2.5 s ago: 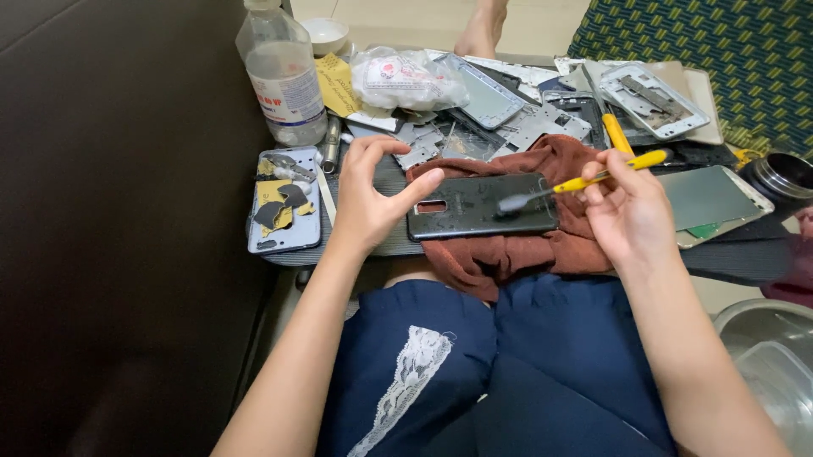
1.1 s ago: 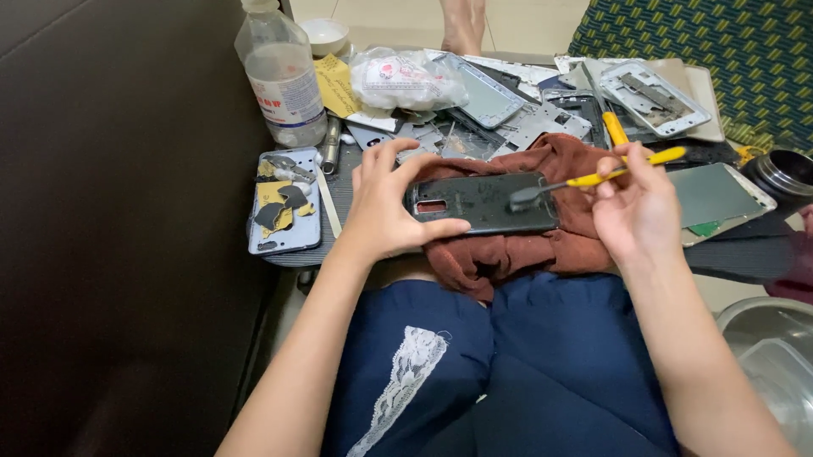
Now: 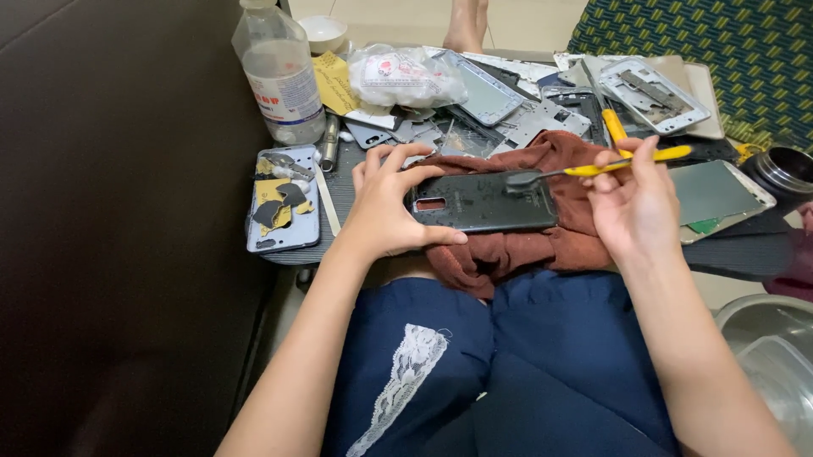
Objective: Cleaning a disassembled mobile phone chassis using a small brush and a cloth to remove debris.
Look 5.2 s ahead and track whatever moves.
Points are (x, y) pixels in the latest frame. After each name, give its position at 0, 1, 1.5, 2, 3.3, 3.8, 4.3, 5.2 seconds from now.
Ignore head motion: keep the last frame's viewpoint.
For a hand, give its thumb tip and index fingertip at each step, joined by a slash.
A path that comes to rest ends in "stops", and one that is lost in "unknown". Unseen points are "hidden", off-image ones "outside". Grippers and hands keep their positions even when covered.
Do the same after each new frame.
yellow and gray toothbrush: (597, 169) (595, 172) (577, 173) (574, 179) (571, 168) (580, 158) (599, 164) (619, 167)
right hand: (657, 140)/(627, 145) (643, 143)/(623, 147) (616, 150)/(601, 150) (612, 150)/(596, 154) (610, 150)/(592, 154) (625, 146)/(604, 149) (652, 142)/(626, 142) (680, 147)/(651, 152)

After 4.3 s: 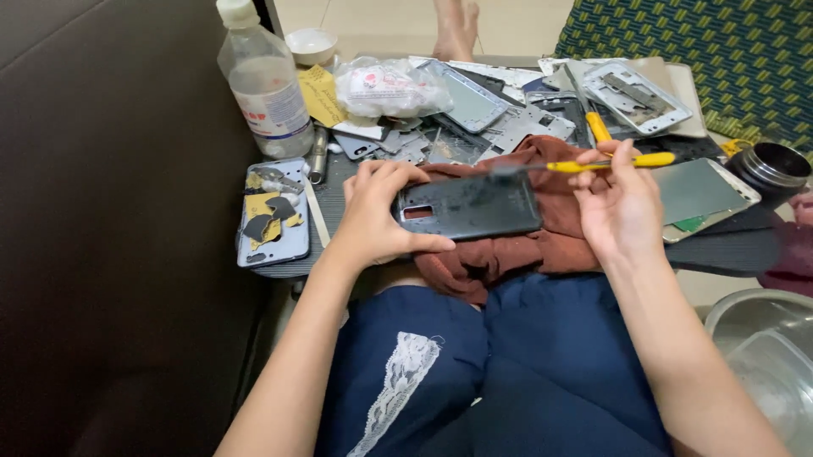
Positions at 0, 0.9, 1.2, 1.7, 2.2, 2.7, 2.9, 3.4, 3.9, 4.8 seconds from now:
yellow and gray toothbrush: (582, 166) (602, 168) (602, 174) (587, 176) (600, 190) (606, 173) (602, 186) (546, 191) (539, 200) (548, 186)
left hand: (449, 251)/(427, 187) (445, 247)/(423, 186) (446, 247)/(422, 186) (445, 249)/(423, 188) (443, 250)/(421, 190) (443, 249)/(421, 191) (442, 250)/(420, 191) (444, 252)/(420, 189) (441, 214)/(413, 178) (433, 193)/(409, 178)
right hand: (631, 143)/(607, 144) (659, 147)/(631, 152) (651, 145)/(630, 150) (635, 143)/(612, 149) (649, 147)/(625, 156) (661, 148)/(633, 154) (651, 149)/(628, 159) (579, 163)/(563, 167) (564, 176)/(555, 174) (568, 162)/(561, 175)

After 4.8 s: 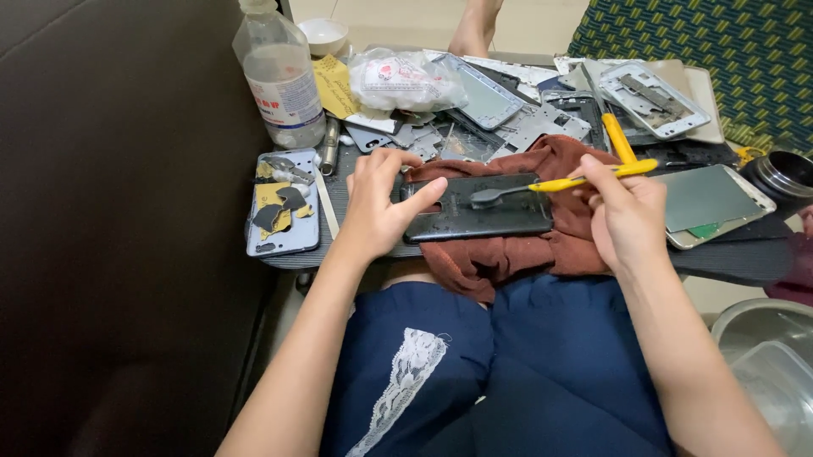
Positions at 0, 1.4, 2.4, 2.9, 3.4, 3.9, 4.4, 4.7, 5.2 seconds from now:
yellow and gray toothbrush: (564, 184) (554, 178) (548, 186) (557, 188) (550, 185) (539, 181) (531, 165) (501, 179) (552, 180)
left hand: (447, 186)/(423, 170) (443, 177)/(422, 168) (443, 177)/(422, 168) (443, 174)/(423, 169) (442, 175)/(424, 168) (442, 175)/(424, 169) (411, 148)/(414, 147) (382, 136)/(399, 137) (390, 147)/(399, 150)
right hand: (586, 161)/(578, 174) (572, 171)/(569, 181) (566, 174)/(569, 184) (577, 169)/(583, 182) (573, 173)/(569, 182) (551, 179)/(554, 183) (537, 152)/(542, 150) (501, 158)/(508, 152) (574, 160)/(566, 156)

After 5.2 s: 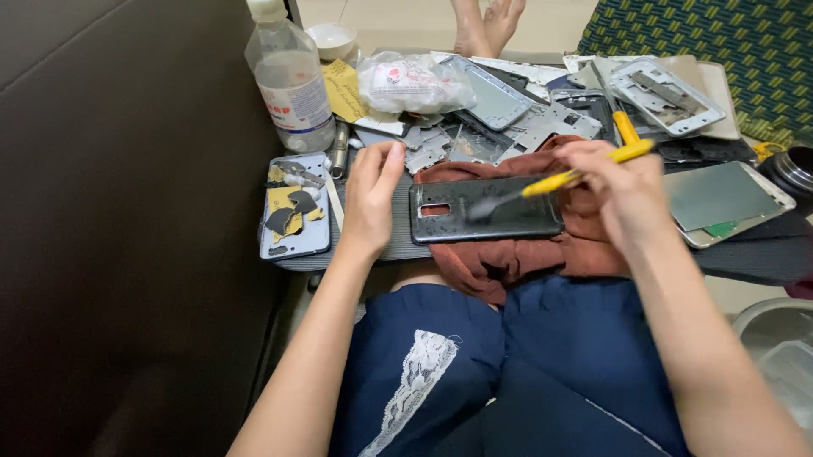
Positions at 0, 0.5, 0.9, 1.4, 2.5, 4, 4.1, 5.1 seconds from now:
black phone chassis: (486, 209) (488, 208) (486, 207) (483, 216) (481, 236) (481, 211) stops
yellow and gray toothbrush: (559, 182) (602, 175) (618, 183) (617, 171) (623, 167) (619, 172) (616, 189) (595, 182)
left hand: (396, 153)/(405, 155) (475, 238)/(441, 178) (467, 249)/(439, 185) (438, 205)/(430, 197) (449, 284)/(465, 190) (380, 152)/(371, 160) (377, 153)/(366, 148) (383, 161)/(371, 162)
right hand: (581, 161)/(573, 158) (630, 153)/(621, 161) (640, 158)/(630, 162) (650, 151)/(642, 155) (660, 147)/(648, 147) (654, 148)/(640, 151) (643, 159)/(629, 158) (623, 159)/(607, 163)

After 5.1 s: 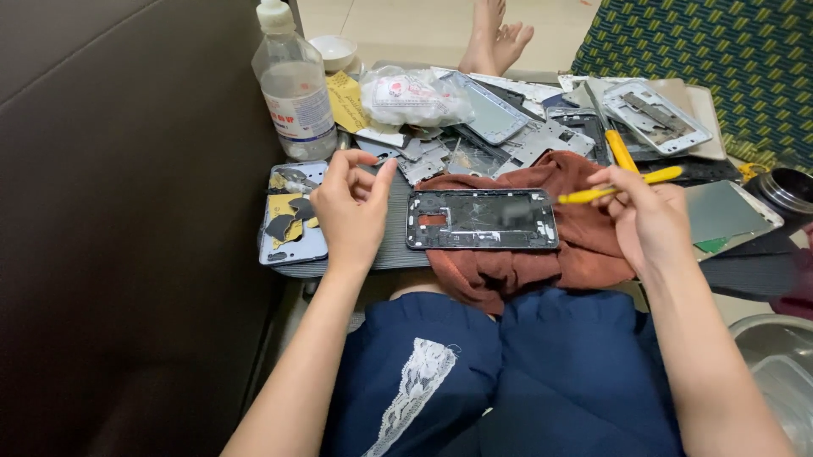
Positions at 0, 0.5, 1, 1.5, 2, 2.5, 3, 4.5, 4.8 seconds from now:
yellow and gray toothbrush: (592, 194) (581, 191) (577, 196) (585, 194) (573, 197) (531, 207) (523, 197) (519, 222) (524, 202)
left hand: (389, 166)/(377, 167) (390, 162)/(381, 173) (387, 159)/(384, 177) (386, 160)/(382, 176) (387, 159)/(381, 180) (387, 160)/(381, 181) (368, 155)/(382, 189) stops
right hand: (619, 173)/(604, 176) (604, 178)/(591, 181) (603, 177)/(590, 178) (606, 175)/(600, 172) (597, 180)/(629, 162) (570, 199)/(578, 186) (578, 191)/(575, 198) (585, 202)/(570, 205) (589, 188)/(571, 185)

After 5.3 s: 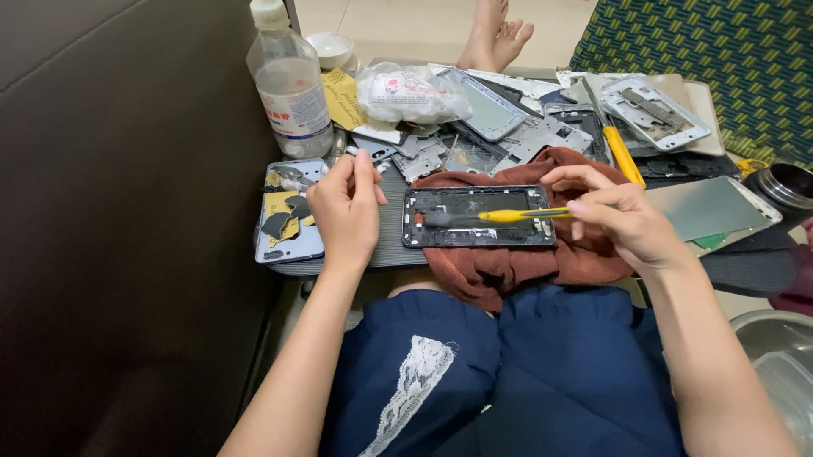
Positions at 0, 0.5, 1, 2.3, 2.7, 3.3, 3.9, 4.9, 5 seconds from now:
yellow and gray toothbrush: (511, 216) (504, 207) (514, 220) (541, 201) (561, 192) (531, 196) (672, 121) (672, 178) (672, 178)
reddish-brown cloth: (527, 256) (527, 256) (527, 256) (527, 256) (527, 256) (527, 256) (527, 256) (555, 231) (558, 226)
left hand: (362, 155)/(380, 186) (362, 155)/(380, 188) (364, 153)/(381, 186) (363, 155)/(380, 186) (366, 154)/(380, 186) (372, 157)/(382, 185) (372, 156)/(384, 185) (454, 255)/(438, 188) (455, 256)/(438, 190)
right hand: (575, 210)/(576, 237) (559, 206)/(551, 224) (576, 204)/(553, 198) (615, 172)/(592, 175) (633, 165)/(614, 173) (595, 186)/(579, 187) (722, 136)/(694, 156) (567, 162)/(584, 171) (572, 143)/(586, 157)

